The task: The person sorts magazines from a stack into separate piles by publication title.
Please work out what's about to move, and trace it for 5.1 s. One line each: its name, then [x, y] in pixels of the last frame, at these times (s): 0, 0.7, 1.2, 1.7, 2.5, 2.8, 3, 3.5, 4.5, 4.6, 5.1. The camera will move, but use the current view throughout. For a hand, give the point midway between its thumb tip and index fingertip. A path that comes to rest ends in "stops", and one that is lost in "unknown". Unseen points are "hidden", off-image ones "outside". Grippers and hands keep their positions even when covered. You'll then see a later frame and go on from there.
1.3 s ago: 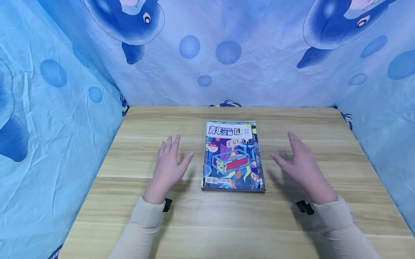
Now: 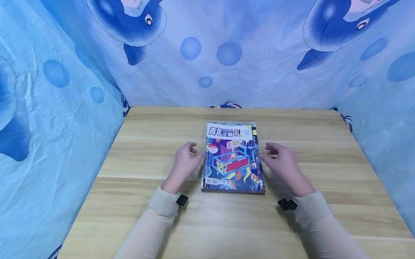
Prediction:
colorful purple magazine with white header: [231, 157] [231, 157] [232, 156] [231, 156] [231, 156] [231, 156] [231, 155] [228, 153] [218, 146] [216, 146] [203, 142]
left hand: [196, 148] [200, 148] [203, 147] [204, 148] [207, 147] [207, 148] [207, 148] [205, 147] [191, 142] [189, 142] [177, 139]
right hand: [261, 150] [254, 151] [253, 151] [252, 150] [251, 151] [251, 151] [251, 151] [250, 151] [237, 145] [234, 145] [221, 141]

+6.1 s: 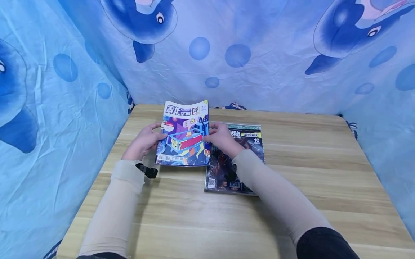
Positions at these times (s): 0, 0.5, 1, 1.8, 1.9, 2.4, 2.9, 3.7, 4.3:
colorful purple magazine with white header: [184, 134] [177, 130] stops
left hand: [159, 129] [151, 125] [148, 124] [150, 123] [150, 124] [150, 128] [150, 118] [178, 116] [190, 130]
right hand: [200, 133] [192, 128] [187, 128] [186, 129] [185, 130] [186, 129] [187, 125] [210, 119] [243, 128]

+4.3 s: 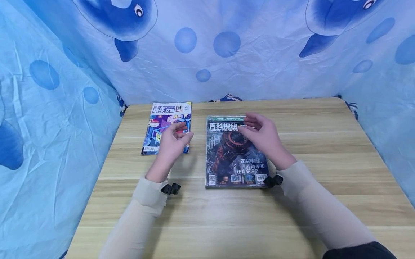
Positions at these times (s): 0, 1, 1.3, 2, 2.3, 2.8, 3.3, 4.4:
left hand: [184, 127] [195, 139] [196, 139] [199, 135] [200, 131] [201, 123] [204, 120] [206, 120]
right hand: [239, 120] [265, 141] [266, 144] [266, 150] [267, 154] [266, 160] [265, 164] [262, 166]

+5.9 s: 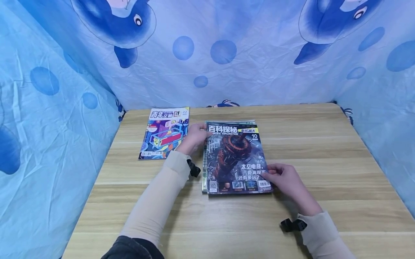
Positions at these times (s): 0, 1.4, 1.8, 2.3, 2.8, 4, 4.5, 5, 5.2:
dark science magazine: [237, 157] [209, 163] [194, 170] [182, 179] [168, 190] [164, 200] stops
left hand: [207, 131] [179, 137] [164, 141] [151, 150] [142, 160] [139, 174] [136, 175] [134, 168] [137, 160]
right hand: [262, 172] [234, 180] [218, 189] [206, 197] [192, 211] [188, 218] [187, 219] [191, 212] [195, 205]

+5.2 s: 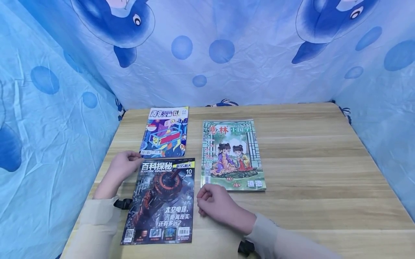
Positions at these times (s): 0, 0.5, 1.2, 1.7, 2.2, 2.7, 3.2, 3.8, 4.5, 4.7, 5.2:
left hand: [136, 159] [158, 142] [181, 135] [190, 137] [194, 140] [198, 143] [200, 145] [201, 146] stops
right hand: [193, 203] [219, 164] [251, 138] [256, 138] [257, 143] [258, 146] stops

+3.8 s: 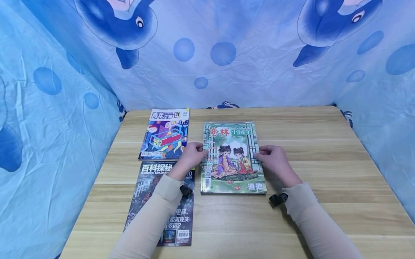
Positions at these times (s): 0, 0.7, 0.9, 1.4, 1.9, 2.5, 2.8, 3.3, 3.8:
green magazine with two cartoon girls: [232, 157] [232, 157] [233, 157] [234, 157] [234, 157] [236, 156] [242, 153] [258, 148] [278, 143]
left hand: [202, 148] [203, 146] [203, 146] [204, 149] [205, 151] [206, 149] [212, 146] [228, 141] [250, 136]
right hand: [255, 152] [256, 152] [255, 153] [255, 150] [254, 153] [256, 156] [262, 154] [278, 148] [299, 142]

